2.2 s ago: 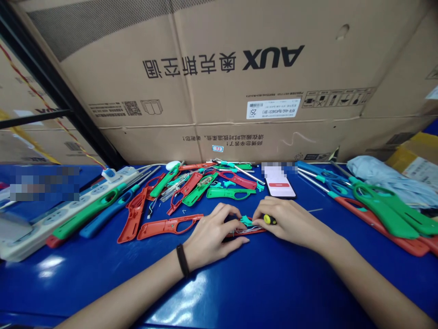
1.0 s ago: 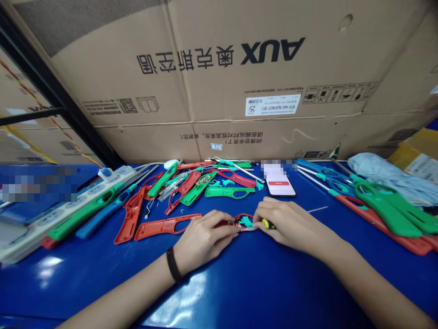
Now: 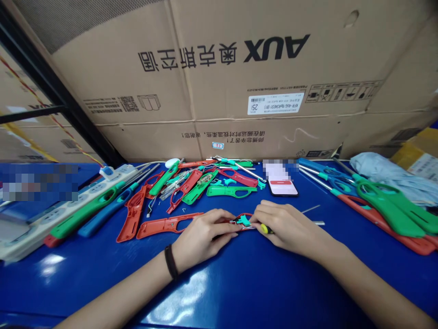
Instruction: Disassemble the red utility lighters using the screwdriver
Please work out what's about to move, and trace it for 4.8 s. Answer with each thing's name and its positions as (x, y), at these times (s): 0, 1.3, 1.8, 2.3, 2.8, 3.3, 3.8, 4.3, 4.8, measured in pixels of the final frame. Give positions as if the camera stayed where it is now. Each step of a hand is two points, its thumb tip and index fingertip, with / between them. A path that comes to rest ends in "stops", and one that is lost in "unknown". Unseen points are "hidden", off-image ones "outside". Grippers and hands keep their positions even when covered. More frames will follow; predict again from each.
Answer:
yellow-capped screwdriver: (266, 228) (261, 235) (258, 240) (291, 223) (268, 232) (268, 229) (270, 224) (269, 231) (268, 225)
left hand: (235, 234)/(245, 229) (228, 234)/(243, 230) (228, 235)/(241, 229) (227, 235)/(240, 229) (226, 235)/(241, 230) (235, 233)/(239, 231) (236, 227)/(237, 230) (235, 226)/(238, 223) (232, 224)/(240, 222)
right hand: (258, 223)/(253, 227) (257, 227)/(247, 231) (259, 227)/(247, 232) (260, 234)/(246, 234) (260, 227)/(241, 223) (255, 229)/(251, 230) (257, 224)/(251, 226) (257, 226)/(248, 229) (254, 224)/(250, 228)

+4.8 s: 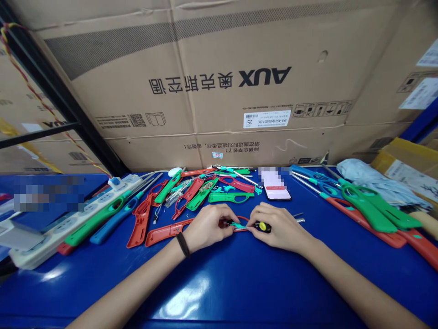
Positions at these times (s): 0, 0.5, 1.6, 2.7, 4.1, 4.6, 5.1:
yellow-capped screwdriver: (265, 227) (264, 226) (279, 221) (279, 225) (277, 225) (274, 232) (271, 238)
red utility lighter body: (241, 227) (241, 226) (245, 226) (251, 226) stops
left hand: (233, 227)/(240, 225) (231, 229)/(239, 226) (229, 229)/(240, 228) (249, 227)/(251, 227) (250, 227)/(251, 226) (249, 228)/(255, 226) (246, 232)/(254, 227)
right hand: (252, 226)/(250, 230) (252, 227)/(249, 229) (264, 224)/(260, 225) (264, 226)/(260, 225) (262, 224)/(255, 223) (272, 226)/(258, 227) (266, 230)/(254, 227)

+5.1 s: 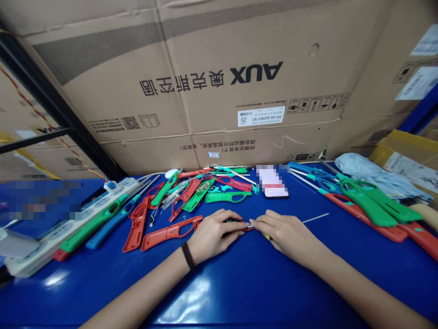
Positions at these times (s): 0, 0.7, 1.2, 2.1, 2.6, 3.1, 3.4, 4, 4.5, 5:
red utility lighter body: (248, 227) (247, 227) (246, 227) (227, 227) (225, 228) (236, 229) (238, 229) (240, 230) (240, 229) (239, 233)
red lighter casing half: (170, 232) (170, 232) (170, 232) (172, 233) (165, 220) (224, 221) (226, 224) (232, 227) (231, 227) (230, 232)
left hand: (244, 231)/(251, 226) (244, 231)/(251, 226) (244, 232)/(249, 224) (190, 236)/(195, 221) (170, 220)/(176, 214) (231, 213)/(238, 209) (231, 231)/(237, 210) (232, 235)/(241, 220) (237, 234)/(243, 225) (229, 243)/(245, 230)
right hand: (264, 228)/(252, 226) (267, 227)/(252, 229) (262, 232)/(253, 230) (263, 228)/(255, 236) (263, 230)/(251, 237) (259, 230)/(247, 236) (258, 228)/(247, 235) (256, 227)/(245, 223) (261, 228)/(247, 231) (251, 231)/(246, 233)

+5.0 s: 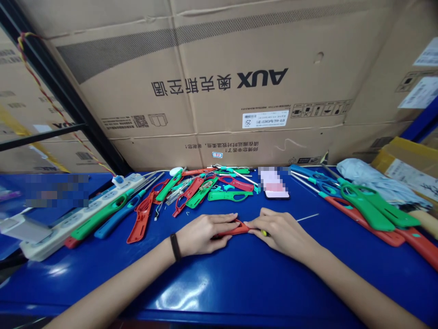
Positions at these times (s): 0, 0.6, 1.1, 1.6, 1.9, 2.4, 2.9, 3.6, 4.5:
red utility lighter body: (240, 231) (232, 232) (228, 232) (226, 231) (226, 231) (225, 232) (225, 233) (231, 231) (243, 229)
red lighter casing half: (231, 229) (223, 230) (217, 229) (214, 228) (214, 228) (214, 229) (213, 230) (221, 229) (239, 224)
left hand: (230, 240)/(245, 228) (208, 244)/(220, 233) (199, 239)/(211, 230) (190, 238)/(205, 230) (192, 238)/(203, 225) (194, 238)/(201, 225) (195, 241)/(206, 227) (207, 235)/(216, 224) (238, 234)/(240, 223)
right hand: (252, 229)/(246, 231) (252, 229)/(244, 227) (250, 231)/(242, 229) (249, 230)/(240, 225) (249, 231)/(240, 227) (249, 232)/(239, 229) (250, 232)/(245, 232) (247, 234)/(246, 228) (251, 232)/(245, 218)

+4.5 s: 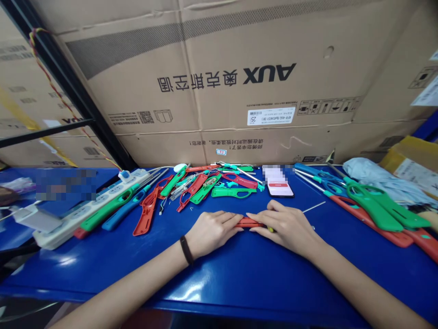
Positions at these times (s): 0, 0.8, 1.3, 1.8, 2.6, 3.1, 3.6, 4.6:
yellow-capped screwdriver: (272, 229) (276, 226) (272, 232) (273, 233) (279, 225) (276, 229) (274, 232) (276, 218)
red utility lighter body: (246, 225) (246, 222) (246, 227) (249, 227) (245, 223) (248, 224) (246, 226) (245, 215)
red lighter casing half: (242, 220) (240, 219) (240, 224) (244, 224) (236, 220) (240, 220) (238, 222) (239, 211)
left hand: (242, 230)/(244, 219) (238, 226)/(240, 219) (245, 231)/(248, 220) (247, 231)/(253, 225) (237, 229)/(241, 214) (239, 225)/(245, 217) (241, 225)/(245, 222) (232, 217)/(243, 208)
right hand: (255, 228)/(249, 215) (260, 227)/(255, 213) (256, 228)/(254, 227) (258, 228)/(257, 230) (260, 221)/(259, 224) (258, 228)/(255, 222) (256, 230)/(253, 224) (268, 213)/(259, 211)

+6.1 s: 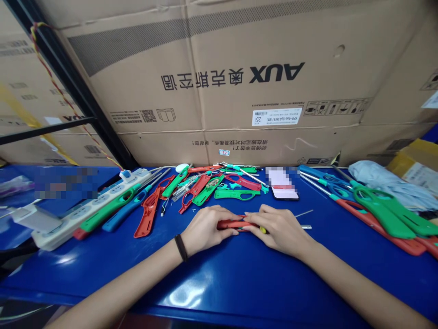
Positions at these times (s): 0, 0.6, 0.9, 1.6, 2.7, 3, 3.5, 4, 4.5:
yellow-capped screwdriver: (265, 230) (270, 222) (270, 223) (281, 229) (274, 240) (271, 239) (277, 232) (271, 240) (283, 226)
right hand: (248, 227)/(244, 224) (252, 221)/(245, 217) (252, 223)/(245, 219) (264, 225)/(260, 226) (259, 230)/(252, 230) (259, 230)/(256, 237) (263, 223)/(259, 228) (259, 226)/(255, 231) (263, 220)/(258, 217)

